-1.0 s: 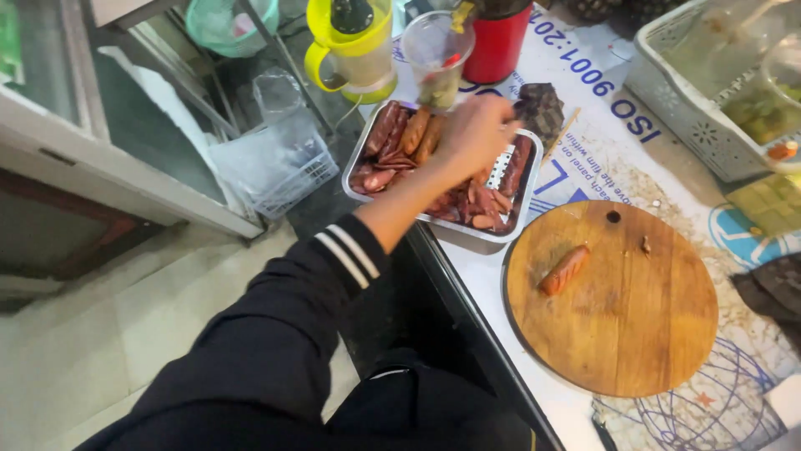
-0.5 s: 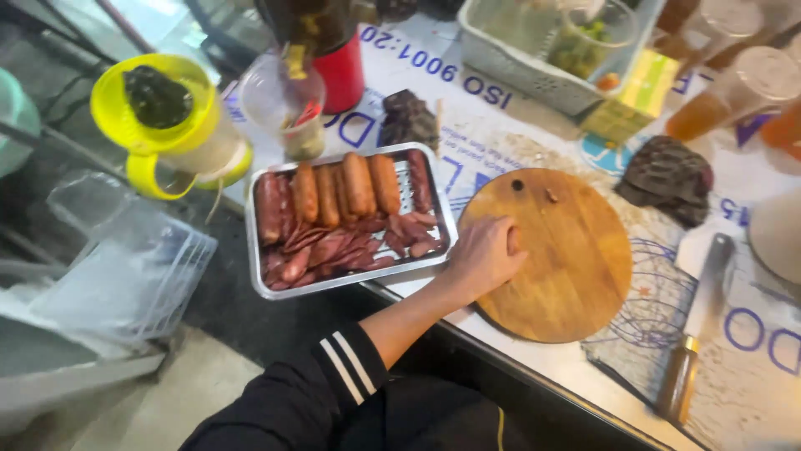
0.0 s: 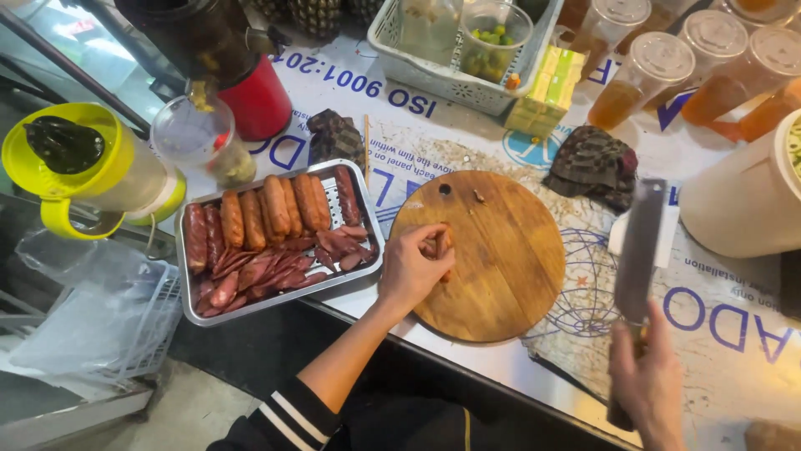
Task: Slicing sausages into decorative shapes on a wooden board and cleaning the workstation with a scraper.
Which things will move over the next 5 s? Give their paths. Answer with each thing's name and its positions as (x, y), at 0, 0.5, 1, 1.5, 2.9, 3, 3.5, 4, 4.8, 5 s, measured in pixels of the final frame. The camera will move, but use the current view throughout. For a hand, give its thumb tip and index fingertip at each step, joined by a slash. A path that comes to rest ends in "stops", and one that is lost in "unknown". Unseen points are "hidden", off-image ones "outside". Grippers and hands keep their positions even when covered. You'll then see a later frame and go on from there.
orange-brown sausage: (444, 252) (456, 253) (466, 249) (472, 256) (473, 259) (472, 259) (472, 256) (470, 257) (474, 273) (477, 270)
kitchen knife with wooden handle: (636, 294) (548, 252) (540, 249) (488, 271) (488, 267) (488, 277) (483, 266) (485, 263) (502, 281) (491, 277)
left hand: (451, 252)/(448, 230) (461, 255)/(459, 233) (467, 245)/(469, 229) (477, 254)/(480, 231) (473, 260)/(476, 233) (471, 261)/(475, 234) (467, 259)/(473, 235) (473, 259)/(476, 234) (477, 272)/(481, 251) (482, 274)/(483, 252)
right hand: (617, 325)/(636, 299) (551, 273)/(547, 245) (532, 281)/(541, 242) (495, 311)/(493, 287) (495, 302)/(491, 282) (496, 318)/(493, 299) (490, 298)/(485, 284) (496, 301)/(489, 277) (511, 318)/(501, 300) (502, 322)/(495, 300)

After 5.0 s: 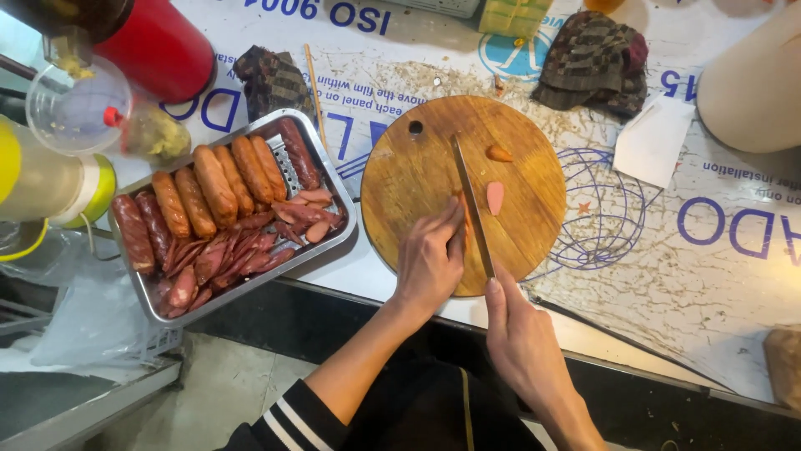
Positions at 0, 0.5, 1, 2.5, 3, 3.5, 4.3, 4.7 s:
orange-brown sausage: (462, 222) (458, 227) (461, 228) (459, 237) stops
kitchen knife with wooden handle: (478, 231) (471, 222) (490, 231) (473, 242) (464, 215) (470, 244) (472, 236) (467, 238)
left hand: (468, 228)/(466, 200) (460, 227)/(463, 202) (458, 235)/(465, 207) (455, 237)/(464, 211) (452, 238)/(461, 214) stops
right hand: (494, 284)/(485, 255) (482, 266)/(476, 237) (503, 280)/(489, 261) (487, 289)/(476, 271) (479, 257)/(464, 257) (486, 296)/(475, 277) (485, 289)/(480, 260) (480, 292)/(475, 263)

